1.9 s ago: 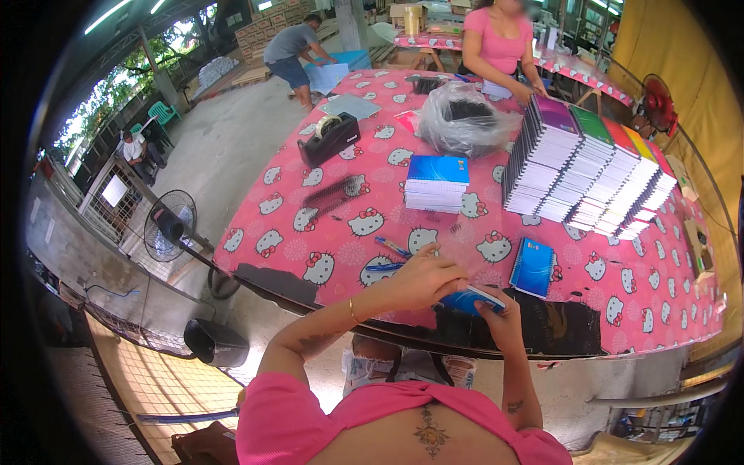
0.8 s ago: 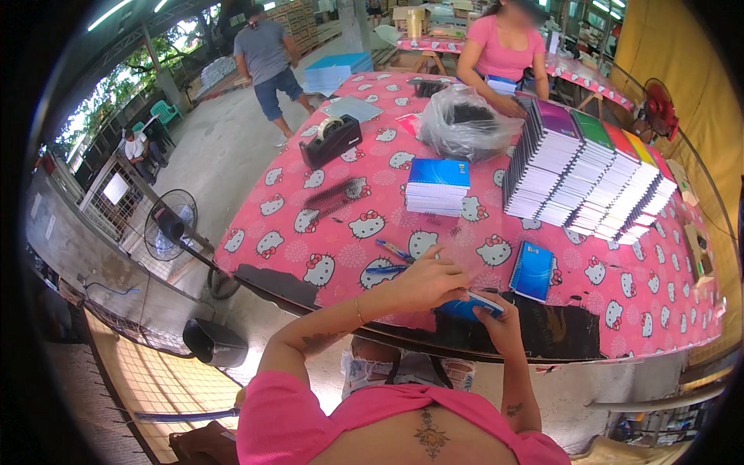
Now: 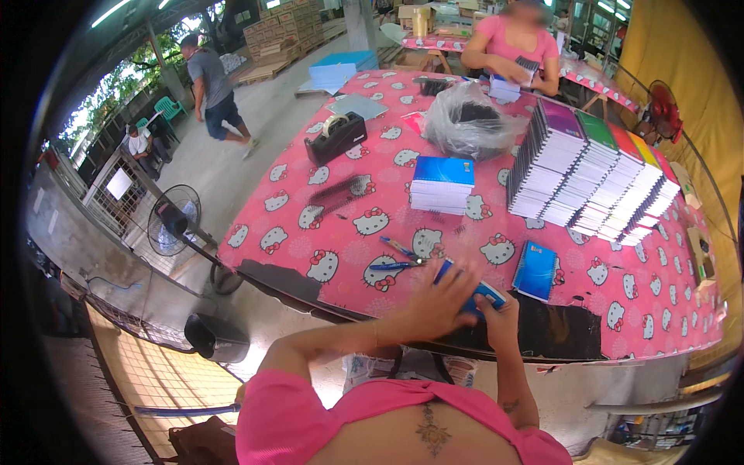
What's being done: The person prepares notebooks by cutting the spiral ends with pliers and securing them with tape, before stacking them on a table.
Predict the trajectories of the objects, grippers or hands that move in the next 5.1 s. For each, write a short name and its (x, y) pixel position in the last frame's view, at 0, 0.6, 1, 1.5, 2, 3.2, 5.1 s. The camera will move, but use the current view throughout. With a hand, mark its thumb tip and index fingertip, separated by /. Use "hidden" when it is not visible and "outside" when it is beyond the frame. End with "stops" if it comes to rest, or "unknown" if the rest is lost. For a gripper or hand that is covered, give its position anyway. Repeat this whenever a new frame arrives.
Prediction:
small blue notebook: (477, 292) (489, 303) (470, 291) (489, 302) (486, 306) (483, 290) (485, 292)
blue-handled pliers: (400, 257) (400, 257) (400, 257) (400, 257) (400, 257) (404, 265) (452, 284)
left hand: (474, 321)/(473, 275) (476, 317)/(481, 287) (485, 328)/(494, 286) (478, 300)/(482, 287) (485, 304)/(490, 294) (403, 268)/(407, 247) (450, 271)/(450, 287)
right hand: (475, 301)/(475, 290) (478, 304)/(476, 294) (478, 304)/(475, 293) (479, 307)/(485, 290) (489, 310)/(490, 298) (481, 321)/(478, 302) (482, 323)/(480, 305)

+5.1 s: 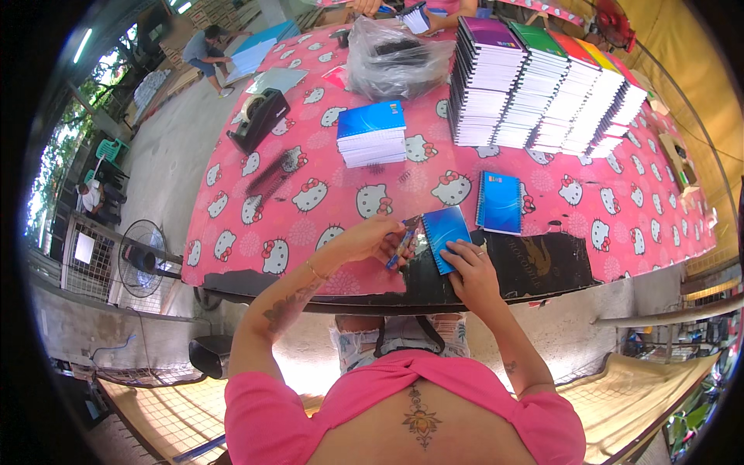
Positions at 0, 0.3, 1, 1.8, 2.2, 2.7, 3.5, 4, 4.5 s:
small blue notebook: (448, 237) (450, 233) (456, 224) (499, 198) stops
small blue notebook: (371, 119) (371, 119) (371, 119) (424, 184) (448, 248) (447, 244) (443, 243) stops
blue-handled pliers: (405, 242) (401, 226) (382, 220) (346, 243) stops
black spiral coil: hidden hidden hidden hidden hidden (269, 174) (386, 236) (400, 233) (418, 232)
left hand: (403, 224)/(408, 241) (398, 233)/(398, 228) (375, 227)/(382, 209) (396, 189)/(402, 176) (409, 226)/(403, 204) (289, 183)/(283, 178) (396, 239)/(396, 225) (405, 237)/(406, 223) (417, 240)/(416, 218)

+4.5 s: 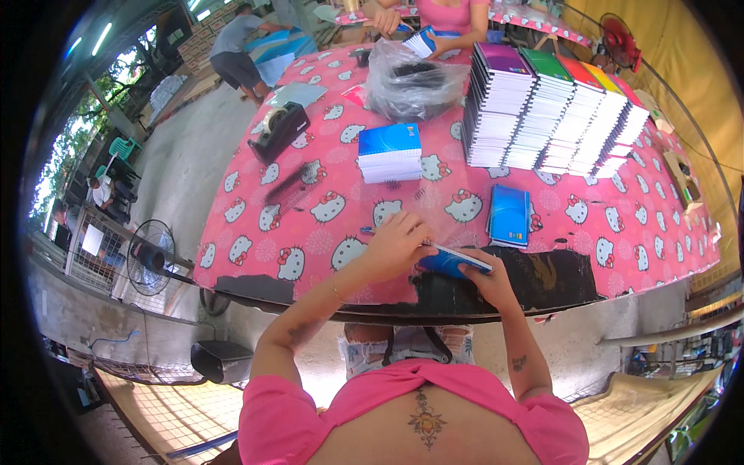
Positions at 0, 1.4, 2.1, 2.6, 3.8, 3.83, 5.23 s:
small blue notebook: (453, 262) (466, 261) (447, 258) (447, 256) (465, 274) stops
left hand: (431, 253)/(431, 233) (469, 277)/(464, 227) (466, 305)/(465, 257) (473, 295)/(475, 254) (469, 269)/(471, 259) stops
right hand: (460, 270)/(458, 255) (462, 265)/(459, 251) (459, 268)/(455, 258) (462, 268)/(460, 259) (478, 271)/(481, 259) (478, 270)/(481, 259) (480, 266)/(484, 254)

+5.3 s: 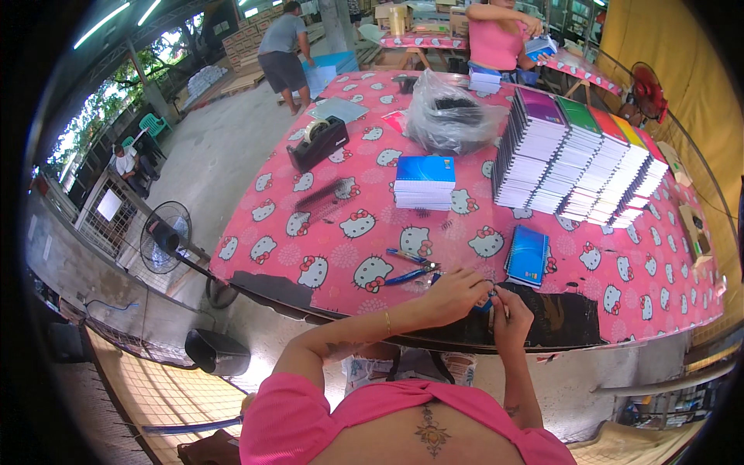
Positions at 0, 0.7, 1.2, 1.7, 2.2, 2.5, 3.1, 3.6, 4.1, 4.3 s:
small blue notebook: (482, 302) (480, 290) (481, 290) (481, 290) (481, 290) (480, 290) (545, 256) (533, 252) stops
small blue notebook: (425, 169) (425, 169) (425, 169) (425, 169) (425, 169) (425, 169) (425, 169) (426, 166) (485, 280) (485, 283)
blue-handled pliers: (415, 266) (429, 266) (447, 281) (448, 276) (458, 265) (463, 266) (416, 269) stops
left hand: (479, 299)/(489, 287) (426, 264)/(428, 263) (443, 272)/(443, 285) (441, 272)/(442, 285) (443, 275)/(434, 282) (442, 283)/(441, 272) (439, 252)/(447, 241) (416, 187)/(425, 172) (461, 277)/(477, 261) (472, 280)/(478, 255)
right hand: (495, 299)/(499, 286) (481, 324)/(478, 304) (480, 325)/(477, 304) unknown

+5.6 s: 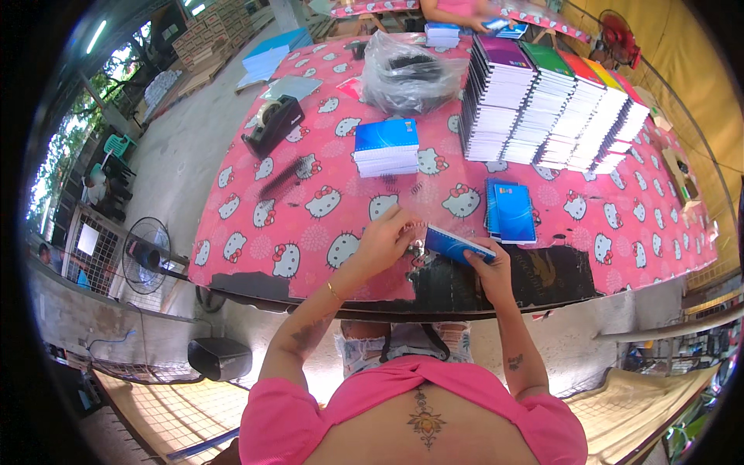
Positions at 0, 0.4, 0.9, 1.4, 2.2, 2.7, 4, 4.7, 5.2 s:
small blue notebook: (458, 245) (457, 252) (454, 254) (469, 254) (465, 263) (470, 262) (481, 259) (482, 266) (466, 255)
black spiral coil: (409, 226) (425, 234) (439, 230) hidden hidden hidden hidden hidden hidden
left hand: (418, 231)/(419, 220) (429, 241)/(431, 226) (439, 239)/(437, 204) (455, 255)/(444, 205) (455, 259)/(451, 232) (466, 280)/(464, 237) (473, 258)/(476, 248) (476, 259)/(478, 249) (448, 262)/(452, 243)
right hand: (465, 254)/(467, 244) (465, 257)/(467, 246) (463, 257)/(466, 248) (471, 256)/(474, 247) (468, 266)/(470, 252) (465, 268)/(464, 253) (466, 263)/(465, 253) (494, 264)/(494, 258) (476, 274)/(473, 257)

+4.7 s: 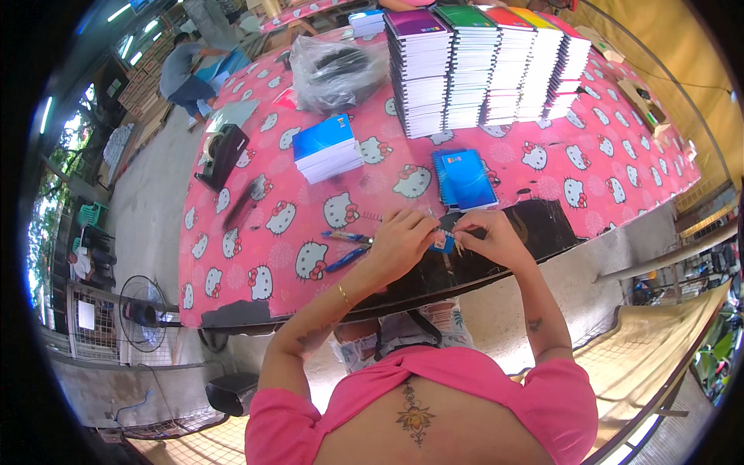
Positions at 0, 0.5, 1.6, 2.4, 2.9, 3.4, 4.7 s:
small blue notebook: (445, 241) (425, 234) (426, 226) (460, 169) (457, 176) stops
small blue notebook: (323, 136) (323, 136) (323, 136) (323, 136) (320, 135) (323, 132) (426, 241)
blue-handled pliers: (351, 246) (351, 246) (383, 241) (375, 238) (349, 247) stops
left hand: (438, 236)/(437, 224) (409, 245)/(407, 225) (377, 222)/(385, 235) (373, 225)/(374, 211) (329, 155)/(325, 138) (326, 150)/(326, 135) (262, 195)/(258, 190)
right hand: (458, 235)/(457, 230) (443, 250)/(435, 234) (435, 264)/(424, 247) (464, 216)/(458, 194) (441, 236)/(436, 220) (436, 241)/(431, 225) (436, 245)/(432, 230)

